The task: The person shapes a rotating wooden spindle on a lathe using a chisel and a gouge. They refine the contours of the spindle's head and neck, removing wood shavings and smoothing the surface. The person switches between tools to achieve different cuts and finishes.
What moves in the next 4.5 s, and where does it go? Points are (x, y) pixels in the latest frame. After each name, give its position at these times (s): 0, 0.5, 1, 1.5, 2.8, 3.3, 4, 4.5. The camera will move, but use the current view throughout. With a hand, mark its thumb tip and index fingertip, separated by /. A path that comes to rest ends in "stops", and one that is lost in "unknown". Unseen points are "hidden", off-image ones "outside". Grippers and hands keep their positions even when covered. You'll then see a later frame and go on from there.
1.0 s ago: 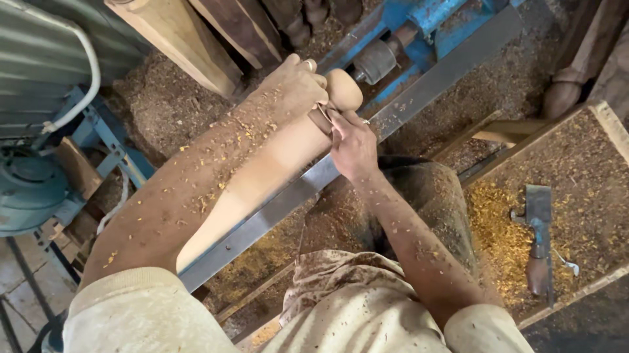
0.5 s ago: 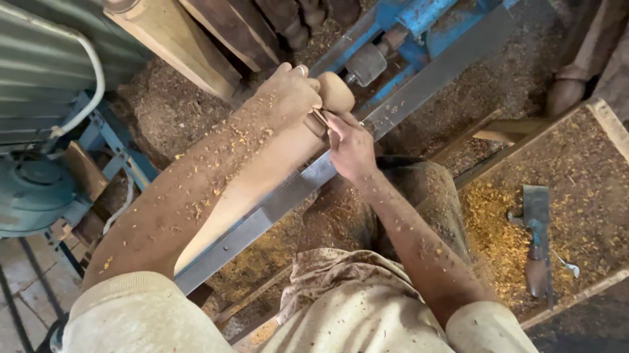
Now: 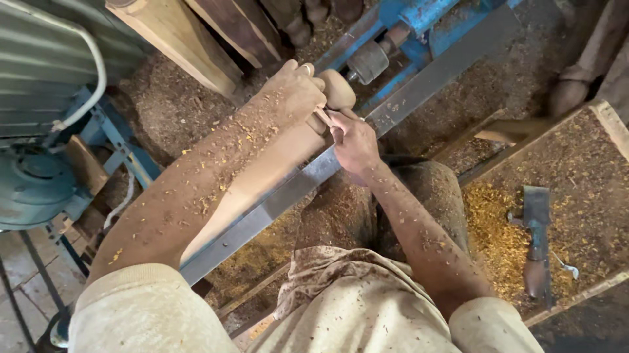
pinkish sandpaper strip: (323, 116) (323, 109) (322, 105) (320, 108) (331, 104) (335, 109) (335, 108) (339, 131)
left hand: (307, 108)/(304, 102) (309, 108)/(306, 99) (313, 98)/(302, 95) (321, 98)/(310, 74) (326, 86)/(322, 86) (332, 80)/(328, 77) (330, 82)/(328, 82) (329, 72)/(328, 70)
right hand: (335, 129)/(324, 111) (331, 120)/(334, 120) (323, 116)/(331, 118) (334, 130)/(331, 109) (329, 113)/(336, 117) (339, 105)/(348, 111) (331, 112)/(345, 115) (332, 106)/(345, 116)

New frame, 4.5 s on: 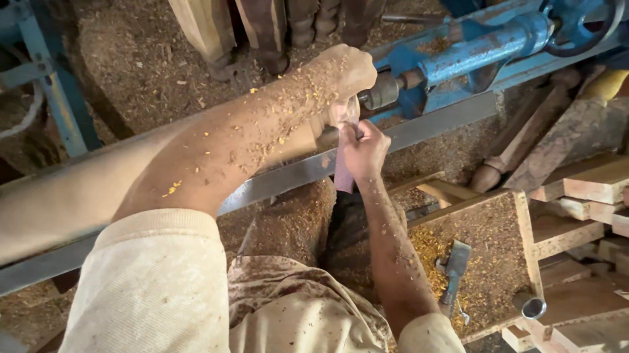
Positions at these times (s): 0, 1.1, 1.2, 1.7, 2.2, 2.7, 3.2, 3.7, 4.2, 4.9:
pinkish sandpaper strip: (346, 147) (344, 115) (339, 111) (339, 103) (343, 111) (346, 148) (356, 144) (354, 106) (339, 112) (335, 115)
left hand: (356, 92)/(354, 90) (346, 85)/(346, 78) (346, 85)/(345, 82) (350, 81)/(350, 76) (347, 91)/(344, 91) (341, 102)/(345, 92) (352, 96)/(358, 82) (344, 107)/(338, 93) (330, 102)/(326, 94) (326, 101)/(325, 80)
right hand: (347, 123)/(354, 135) (347, 115)/(350, 123) (338, 116)/(344, 122) (341, 112)/(347, 118) (342, 120)/(350, 128) (343, 129)/(350, 136) (352, 121)/(357, 134) (352, 121)/(353, 97) (349, 135)/(360, 103) (341, 143)/(357, 111)

